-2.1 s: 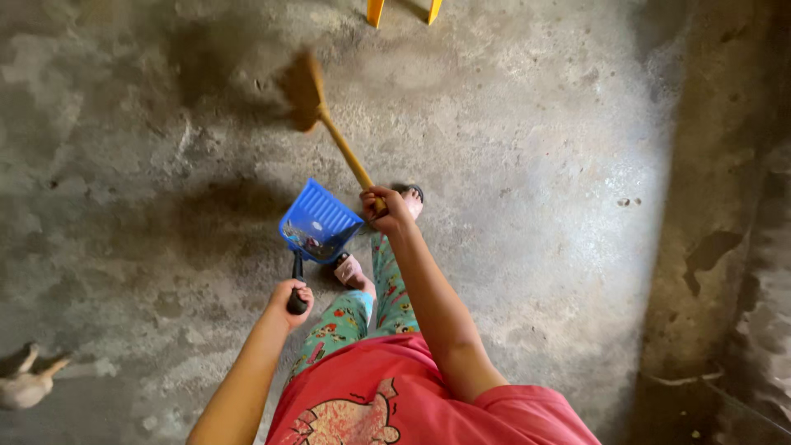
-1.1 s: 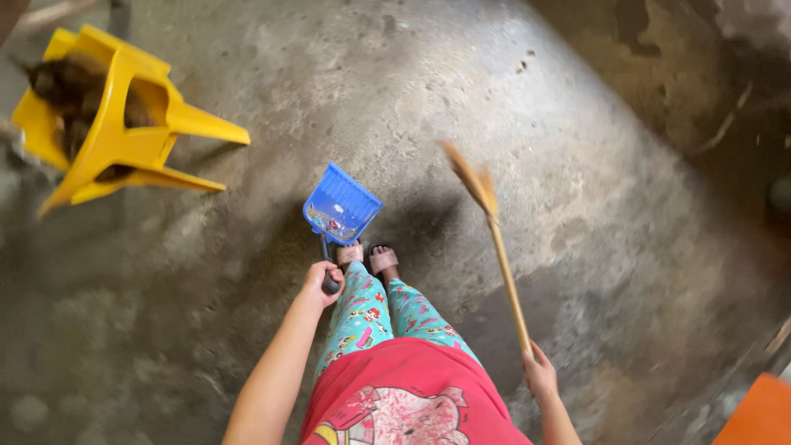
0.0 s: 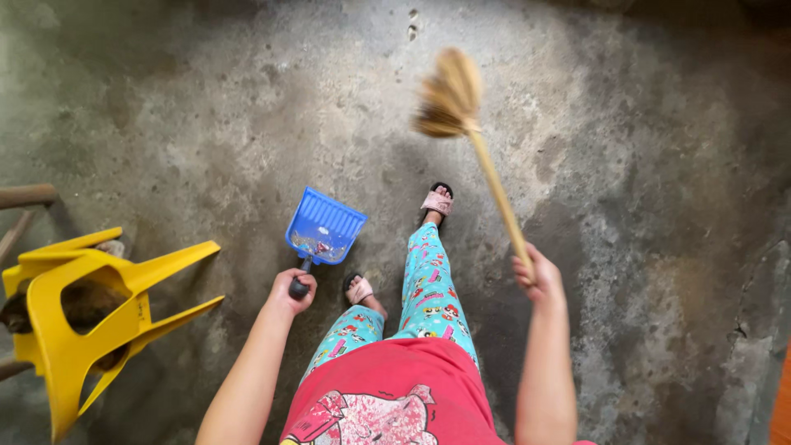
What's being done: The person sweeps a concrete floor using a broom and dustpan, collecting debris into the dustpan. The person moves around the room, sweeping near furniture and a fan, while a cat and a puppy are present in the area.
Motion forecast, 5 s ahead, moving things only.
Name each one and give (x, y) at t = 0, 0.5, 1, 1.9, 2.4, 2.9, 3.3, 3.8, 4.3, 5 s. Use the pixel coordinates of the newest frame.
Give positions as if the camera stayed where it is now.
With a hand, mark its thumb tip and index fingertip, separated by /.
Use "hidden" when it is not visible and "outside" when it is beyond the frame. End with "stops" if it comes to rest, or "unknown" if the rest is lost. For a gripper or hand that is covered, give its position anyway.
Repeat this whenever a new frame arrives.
straw broom with yellow handle: (471, 126) (501, 96) outside outside outside outside outside outside outside outside
blue dustpan with black handle: (323, 231) (376, 159) (413, 107) outside outside outside outside outside outside outside
left hand: (304, 268)/(302, 273) (360, 201)/(361, 205) (385, 143)/(384, 147) (366, 19)/(366, 22) outside outside outside outside outside outside
right hand: (525, 240)/(516, 248) (498, 142)/(496, 145) (548, 88)/(543, 94) outside outside outside outside outside outside outside

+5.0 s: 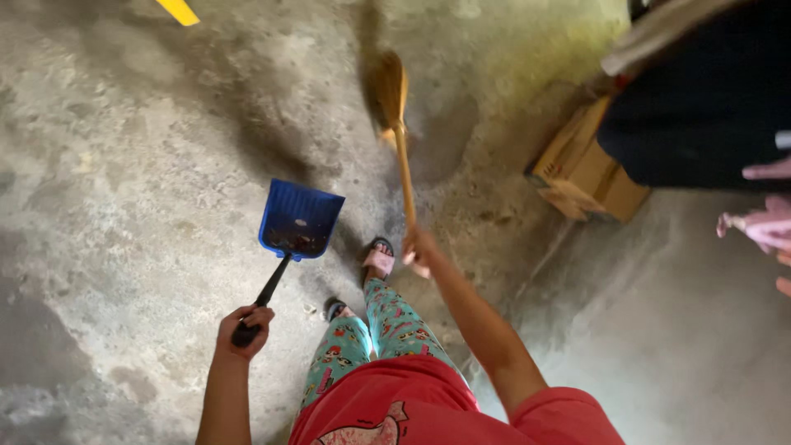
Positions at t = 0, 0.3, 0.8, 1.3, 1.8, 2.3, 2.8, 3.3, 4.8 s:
straw broom with yellow handle: (399, 125) (302, 262) (330, 188) (251, 127) (75, 206) (263, 80) (110, 14) outside (342, 127)
blue dustpan with black handle: (298, 224) (210, 223) (162, 251) (189, 259) (154, 265) (141, 229) (153, 114) (172, 19) outside
left hand: (251, 304)/(252, 308) (195, 332)/(213, 321) (190, 354)/(195, 353) (194, 341)/(196, 344) (167, 339)/(169, 343) (142, 303)/(144, 307) (139, 183)/(138, 188) (123, 93)/(124, 96) outside
right hand: (409, 222)/(405, 235) (328, 349)/(328, 359) (354, 239)/(357, 245) (255, 241)/(254, 250) (122, 221)/(131, 223) (242, 132)/(246, 135) (165, 55)/(174, 56) (258, 3)/(261, 7) (315, 114)/(319, 122)

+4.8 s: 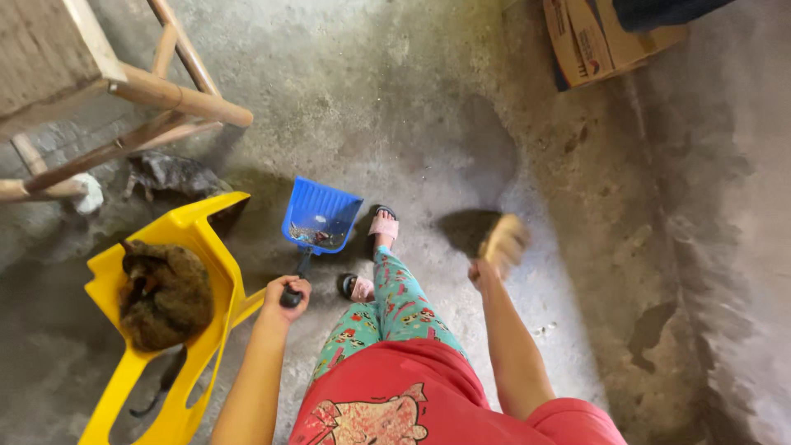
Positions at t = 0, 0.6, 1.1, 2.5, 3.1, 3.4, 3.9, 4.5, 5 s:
straw broom with yellow handle: (497, 245) (411, 95) (531, 246) (470, 4) (429, 103) (403, 104) outside outside outside
blue dustpan with black handle: (319, 221) (340, 156) (354, 170) (399, 91) (359, 87) (332, 69) (342, 56) (309, 61) (262, 36)
left hand: (296, 277)/(295, 283) (303, 214)/(302, 219) (303, 207)/(301, 212) (393, 154)/(397, 156) (364, 163)/(369, 164) (353, 141)/(356, 143) (355, 136)/(359, 137) (312, 114)/(312, 120) (274, 98)/(274, 104)
right hand: (473, 259)/(479, 259) (453, 180)/(452, 188) (489, 297)/(490, 301) (506, 52)/(502, 60) (522, 109)/(522, 125) (442, 105)/(447, 111) (430, 27)/(437, 34) (344, 10)/(346, 14) (287, 44)/(300, 47)

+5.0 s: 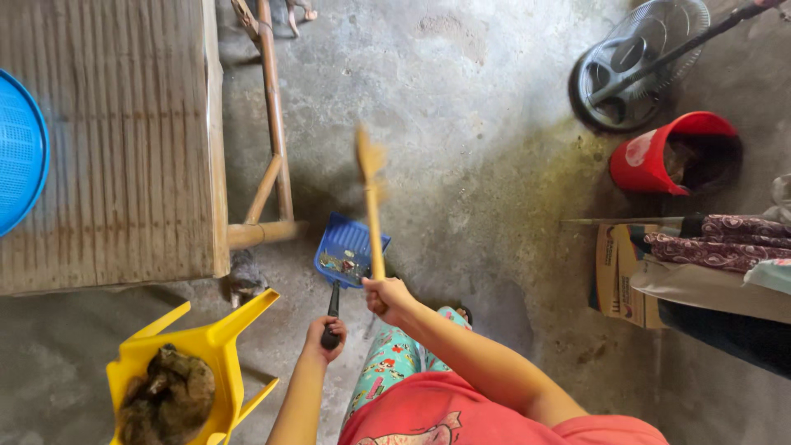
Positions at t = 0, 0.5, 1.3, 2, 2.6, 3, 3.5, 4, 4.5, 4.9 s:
straw broom with yellow handle: (371, 188) (458, 179) (590, 302) (615, 188) (584, 173) (597, 103) (495, 125) (562, 123) (523, 176) (533, 190)
blue dustpan with black handle: (347, 255) (361, 254) (446, 242) (506, 224) (497, 218) (479, 223) (463, 234) (470, 237) (461, 225) (453, 228)
left hand: (336, 314)/(334, 318) (344, 305)/(341, 309) (415, 274)/(411, 278) (474, 254)/(472, 257) (480, 259)/(482, 264) (472, 270)/(474, 274) (465, 287)/(469, 292) (462, 282)/(466, 286) (448, 265)/(454, 269) (435, 265)/(438, 270)
right hand: (365, 277)/(375, 282) (452, 223)/(459, 215) (587, 322)/(588, 328) (646, 302)/(652, 288) (604, 238)/(600, 232) (641, 187)/(646, 178) (542, 171)/(540, 173) (685, 172)/(681, 164) (561, 227)/(560, 229) (645, 281)/(636, 278)

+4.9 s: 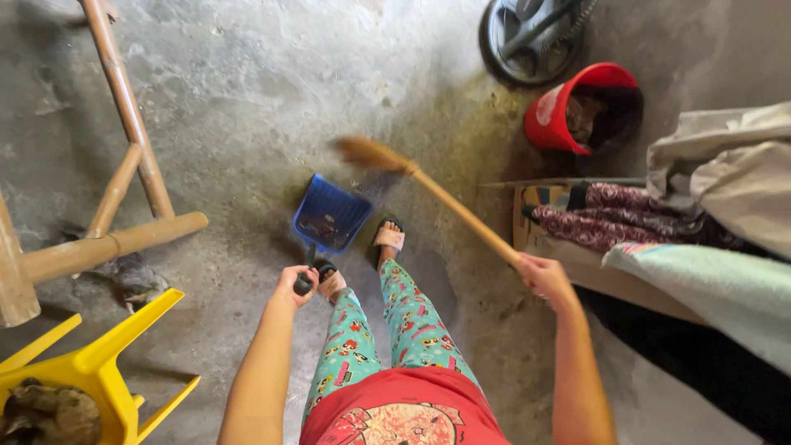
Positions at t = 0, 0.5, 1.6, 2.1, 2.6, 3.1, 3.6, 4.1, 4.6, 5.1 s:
straw broom with yellow handle: (412, 168) (382, 202) (299, 280) (327, 194) (246, 312) (188, 297) (255, 111) (273, 97) (193, 20) outside
blue dustpan with black handle: (330, 218) (297, 243) (264, 276) (257, 293) (246, 323) (237, 356) (231, 318) (212, 232) (189, 150) (161, 89)
left hand: (310, 261)/(316, 266) (280, 279)/(283, 283) (263, 300)/(266, 304) (242, 347)/(250, 349) (247, 356)/(253, 359) (257, 413)/(262, 417) (239, 375)/(245, 371) (214, 302)/(222, 296) (176, 235)/(184, 231) (136, 157)/(143, 160)
right hand: (519, 261)/(514, 256) (401, 264)/(403, 268) (383, 312)/(385, 306) (373, 266)/(382, 263) (360, 320)/(358, 313) (259, 281)/(272, 284) (302, 231)/(310, 229) (313, 124)/(317, 123) (232, 126)/(239, 127) (288, 18)/(292, 17)

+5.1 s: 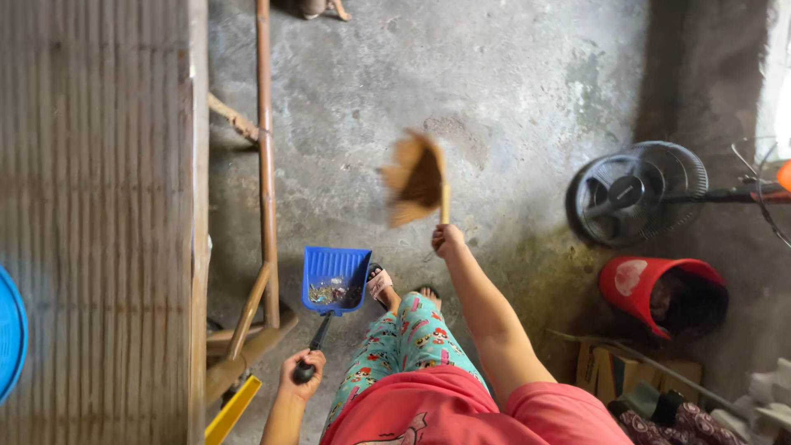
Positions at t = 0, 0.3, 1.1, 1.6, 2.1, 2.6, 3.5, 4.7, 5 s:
straw broom with yellow handle: (441, 185) (473, 152) (523, 92) (564, 247) (543, 82) (600, 111) (493, 39) outside outside
blue dustpan with black handle: (335, 283) (346, 245) (409, 121) (457, 64) (482, 10) outside outside outside outside
left hand: (309, 342)/(313, 345) (315, 299)/(320, 304) (367, 174)/(368, 179) (389, 84)/(382, 88) (410, 14)/(418, 41) outside/(455, 4) outside outside outside
right hand: (433, 222)/(438, 224) (415, 232)/(419, 234) (504, 147)/(507, 149) (526, 305)/(522, 305) (512, 143)/(506, 144) (537, 153)/(536, 157) (523, 76)/(529, 79) outside outside

